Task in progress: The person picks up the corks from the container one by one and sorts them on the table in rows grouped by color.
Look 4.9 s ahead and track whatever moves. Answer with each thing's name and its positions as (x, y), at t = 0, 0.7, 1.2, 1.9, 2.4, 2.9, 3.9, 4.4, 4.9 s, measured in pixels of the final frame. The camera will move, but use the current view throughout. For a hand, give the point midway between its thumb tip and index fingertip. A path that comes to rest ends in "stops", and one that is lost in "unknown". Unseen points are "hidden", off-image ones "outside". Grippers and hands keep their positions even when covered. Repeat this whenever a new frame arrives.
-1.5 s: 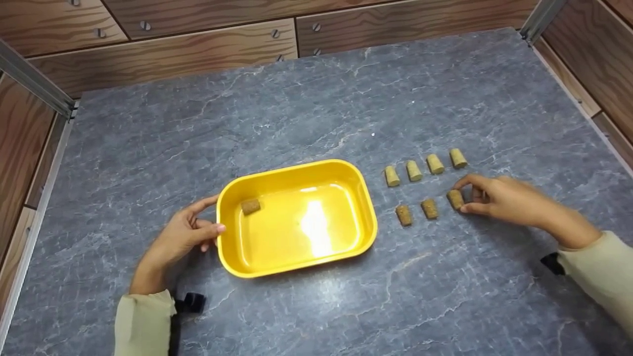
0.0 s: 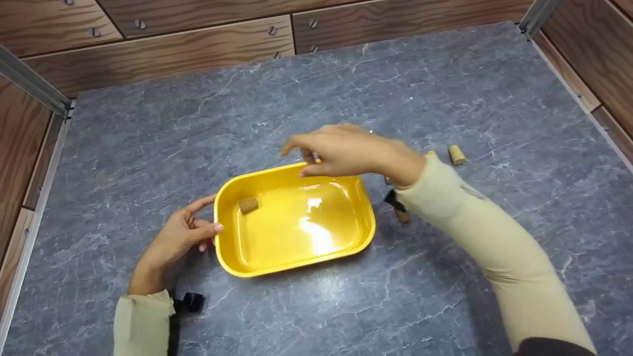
brown cork: (248, 205) (248, 205) (248, 205) (249, 205) (249, 205) (245, 197) (293, 149) (371, 137) (432, 141)
right hand: (301, 172) (266, 193) (259, 200) (252, 214) (252, 213) (254, 199) (306, 156) (380, 146) (438, 150)

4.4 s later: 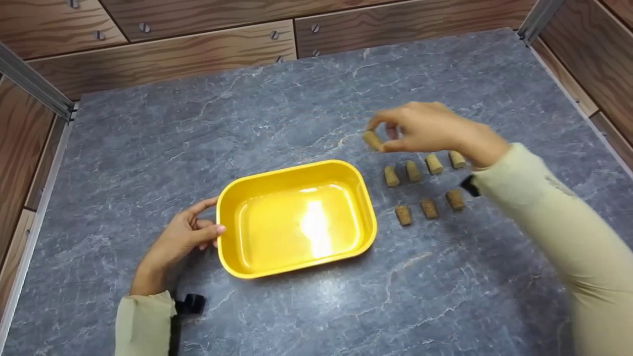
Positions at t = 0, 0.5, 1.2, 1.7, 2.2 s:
brown cork: (373, 140) (433, 145) (485, 170) (474, 186) (481, 192)
right hand: (381, 149) (439, 154) (490, 178) (478, 193) (486, 200)

